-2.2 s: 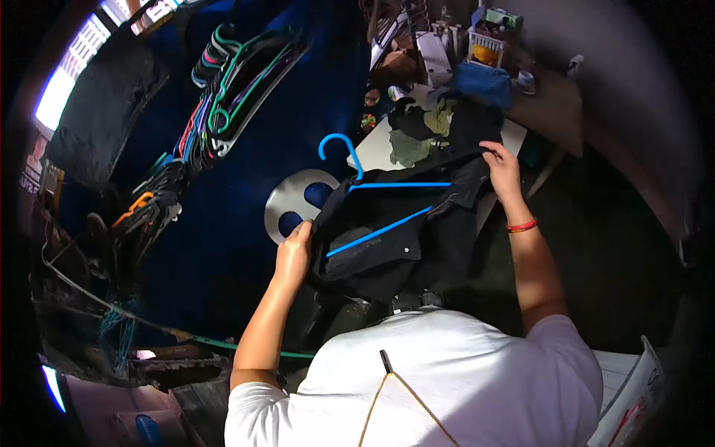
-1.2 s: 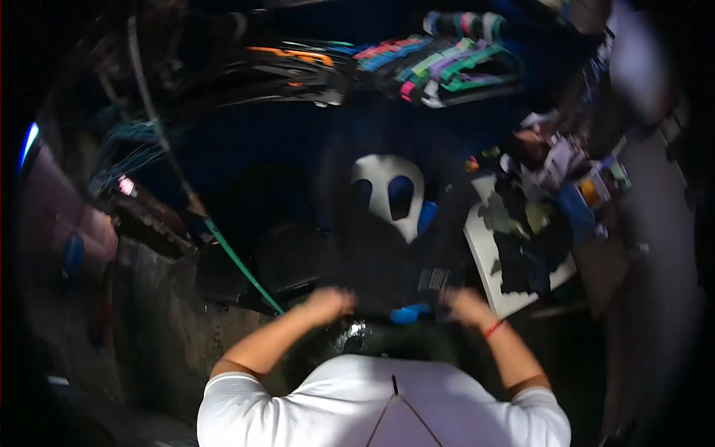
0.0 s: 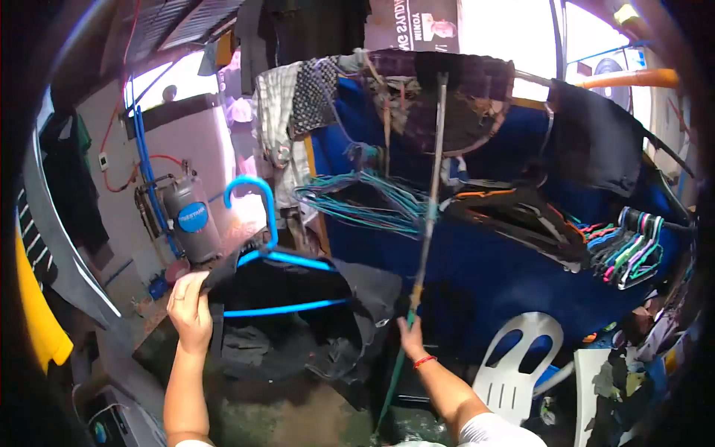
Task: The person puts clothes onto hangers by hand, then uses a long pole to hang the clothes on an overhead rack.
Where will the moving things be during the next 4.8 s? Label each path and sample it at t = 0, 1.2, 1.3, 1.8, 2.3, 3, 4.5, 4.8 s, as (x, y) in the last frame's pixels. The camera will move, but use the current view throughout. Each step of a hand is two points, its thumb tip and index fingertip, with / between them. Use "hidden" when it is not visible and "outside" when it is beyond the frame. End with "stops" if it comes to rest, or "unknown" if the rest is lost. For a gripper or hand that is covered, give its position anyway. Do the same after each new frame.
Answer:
black button-up jacket: (302, 318) (425, 204) (437, 208) (453, 215) (474, 93) (452, 4) (561, 23) (564, 30)
blue plastic hanger: (274, 274) (461, 72) (479, 69) (523, 103) outside hidden hidden hidden
long green and silver pole: (419, 285) (487, 346) (493, 351) (513, 363) (567, 323) (535, 106) (607, 86) (610, 135)
left hand: (204, 289)/(204, 276) (310, 66)/(315, 52) (331, 58)/(336, 44) (402, 78)/(399, 63) (582, 291)/(578, 260) (478, 158)/(491, 121) (381, 327)/(388, 321) (387, 336)/(395, 330)
right hand: (401, 321)/(411, 315) outside outside outside (523, 420)/(524, 404) (535, 151)/(543, 126) (592, 73)/(594, 75) (615, 153)/(618, 160)

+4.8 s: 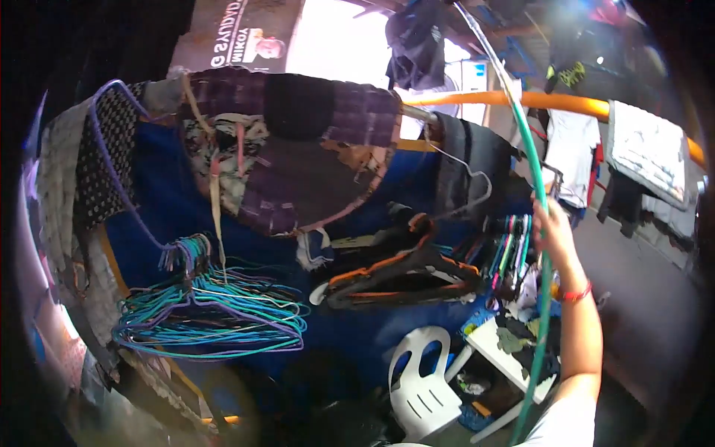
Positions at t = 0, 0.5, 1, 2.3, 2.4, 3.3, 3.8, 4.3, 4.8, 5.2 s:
long green and silver pole: (538, 190) (525, 294) (482, 307) (546, 303) stops
green plastic hanger: (536, 260) (536, 260) (536, 260) (533, 256) (538, 255) (598, 315) (592, 327) (608, 281) (595, 295) (596, 341)
black long-sleeved Adidas shirt: (553, 340) (553, 340) (553, 340) hidden hidden (558, 333) (586, 301) (601, 281) (575, 302) (553, 344)
left hand: outside/(325, 437) outside outside (458, 418)/(457, 414) (459, 424)/(458, 419) (556, 331)/(550, 329) (594, 279)/(588, 277) (614, 236)/(615, 233) (593, 239)/(591, 236) (534, 324)/(528, 326)
right hand: (537, 204)/(533, 207) (486, 395)/(489, 392) (469, 400)/(470, 396) (524, 250)/(525, 260) (529, 246)/(530, 255) (610, 333)/(607, 336) (585, 332)/(585, 328) (601, 285)/(600, 285) (591, 300)/(588, 300) (596, 344)/(594, 344)

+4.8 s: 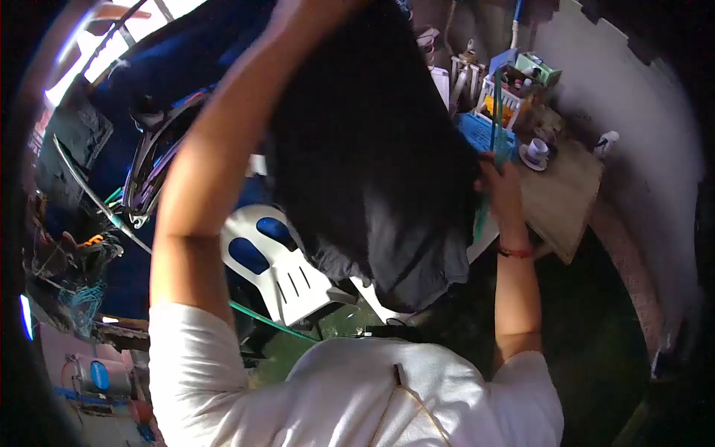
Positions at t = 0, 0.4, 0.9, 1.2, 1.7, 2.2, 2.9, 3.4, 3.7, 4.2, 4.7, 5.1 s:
green plastic hanger: (494, 151) (531, 262) (456, 248) (434, 236) (418, 239) (477, 252) (488, 309) (542, 272) (592, 199) (167, 202) (121, 335) (122, 370)
black long-sleeved Adidas shirt: (374, 179) (418, 236) (418, 234) (412, 240) (419, 237) (425, 256) (441, 275) (459, 295) (429, 266) (142, 345) (111, 412) (113, 443)
left hand: outside (359, 197)/(357, 197) (375, 244)/(369, 252) (375, 238)/(370, 233) (409, 258)/(402, 255) (443, 210)/(450, 205) (506, 249)/(512, 240) (519, 227)/(533, 203) (420, 177)/(418, 136) (75, 310)/(72, 307) (97, 397)/(94, 398) (105, 425)/(103, 425)
right hand: (486, 162)/(485, 157) (528, 263)/(527, 260) (471, 258)/(468, 259) (423, 249)/(427, 250) (409, 242)/(411, 246) (472, 266)/(473, 266) (501, 307)/(491, 312) (557, 282)/(552, 284) (599, 337)/(606, 346) (288, 329)/(269, 310) (118, 366)/(113, 354) (112, 388)/(104, 373)

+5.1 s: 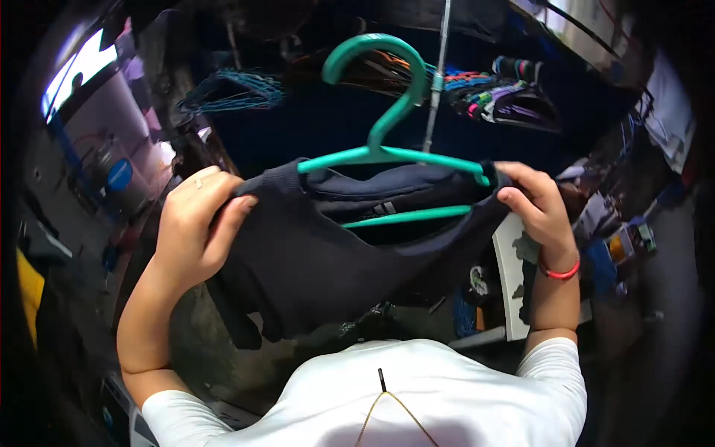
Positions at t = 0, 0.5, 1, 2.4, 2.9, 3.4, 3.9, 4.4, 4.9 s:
long green and silver pole: (436, 95) (436, 95) (436, 95) (336, 128) (233, 158) (226, 152) (236, 151) (183, 112) (191, 33)
green plastic hanger: (380, 181) (391, 172) (399, 160) (115, 69) (106, 62) (119, 50) (122, 31) hidden hidden
black long-sleeved Adidas shirt: (352, 257) (375, 252) (376, 228) (171, 166) (126, 139) (135, 130) (144, 116) (151, 75) (148, 27)
left hand: (252, 201)/(243, 198) (271, 198)/(257, 196) (246, 192)/(244, 178) (61, 125)/(62, 142) (61, 104)/(61, 116) (75, 76)/(76, 88) (83, 62)/(87, 62) (181, 148)/(188, 127) outside
right hand: (499, 191)/(492, 166) (486, 216)/(473, 159) (488, 181)/(489, 173) (366, 246)/(368, 258) (301, 268)/(311, 273) (253, 269)/(264, 277) (259, 278)/(268, 286) (204, 232)/(214, 208) (255, 245)/(262, 226)

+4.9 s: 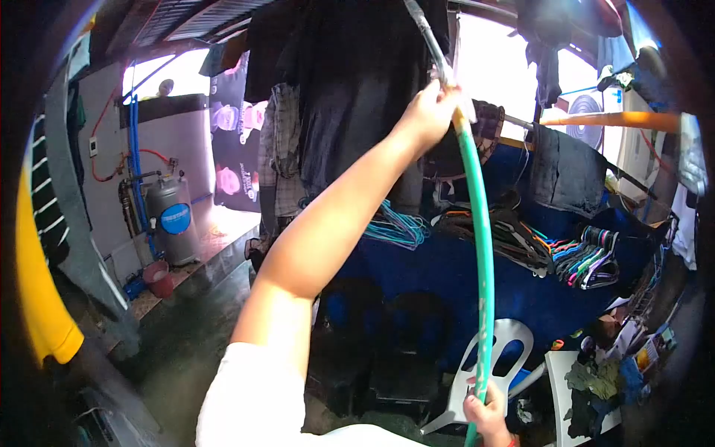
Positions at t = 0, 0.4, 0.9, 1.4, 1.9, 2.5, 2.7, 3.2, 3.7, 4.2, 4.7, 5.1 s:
long green and silver pole: (474, 179) (423, 145) (414, 137) (414, 116) (403, 128) (400, 141) (400, 144) (404, 153) (395, 157) (382, 150) (444, 242) (541, 309)
black long-sleeved Adidas shirt: (357, 101) (333, 82) (299, 59) (347, 43) (311, 53) (307, 44) (311, 48) (316, 46) (310, 48) (309, 48) hidden hidden
left hand: (455, 90)/(455, 93) (335, 102)/(325, 102) (307, 19)/(307, 15) (365, 71)/(360, 71) (354, 97)/(356, 86) (291, 258)/(306, 243) (286, 273)/(302, 262) (284, 282)/(303, 275) (288, 298)/(307, 292) (304, 320)/(323, 318) (417, 326)/(429, 298) (514, 374)/(516, 366)
right hand: (467, 400)/(468, 383) (424, 329)/(426, 317) (396, 299)/(400, 288) (404, 223)/(415, 218) (389, 175)/(399, 168) (371, 126)/(382, 119) (372, 127)/(381, 118) (376, 124)/(386, 115) (366, 130)/(375, 122) (377, 229)/(387, 218) (409, 392)/(415, 389) (478, 446)/(492, 437)

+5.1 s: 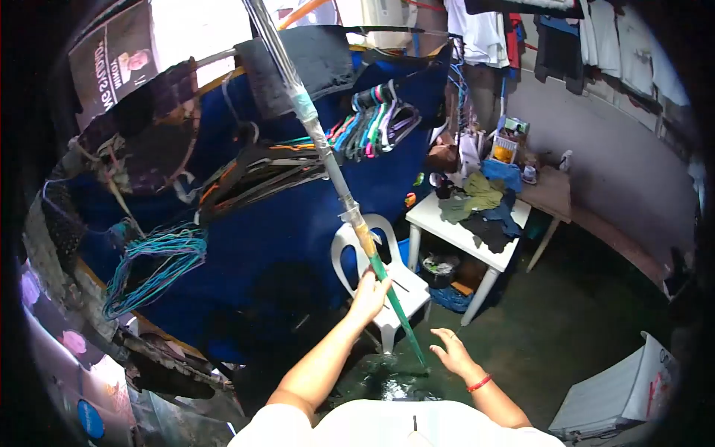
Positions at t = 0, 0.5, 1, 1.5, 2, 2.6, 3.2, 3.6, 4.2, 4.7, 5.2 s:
long green and silver pole: (352, 212) (364, 190) (358, 174) (362, 183) stops
black plastic hanger: (402, 123) (402, 123) (399, 125) (404, 108) (520, 181) (572, 219) (530, 182) (521, 158) (539, 157) (515, 225) (456, 267)
olive green shirt: (483, 192) (483, 192) (483, 192) (483, 192) (483, 192) (486, 191) (504, 150) (497, 155) (502, 208) (493, 272) (463, 311)
left hand: (389, 279)/(383, 270) (386, 247)/(381, 240) (384, 247)/(373, 237) (374, 262)/(369, 253) (435, 244)/(436, 243) (483, 195)/(483, 192) (499, 123)/(497, 125) (499, 115)/(488, 111) (444, 218)/(443, 218) (460, 286)/(457, 267) (447, 305)/(439, 296)
right hand: (431, 350)/(433, 332) (459, 269)/(460, 262) (390, 115)/(398, 128) (401, 88)/(407, 99) (518, 176)/(515, 170) (567, 205)/(564, 209) (524, 178)/(526, 175) (516, 150)/(511, 146) (533, 147)/(529, 142) (513, 233)/(511, 221) (478, 285)/(473, 279)

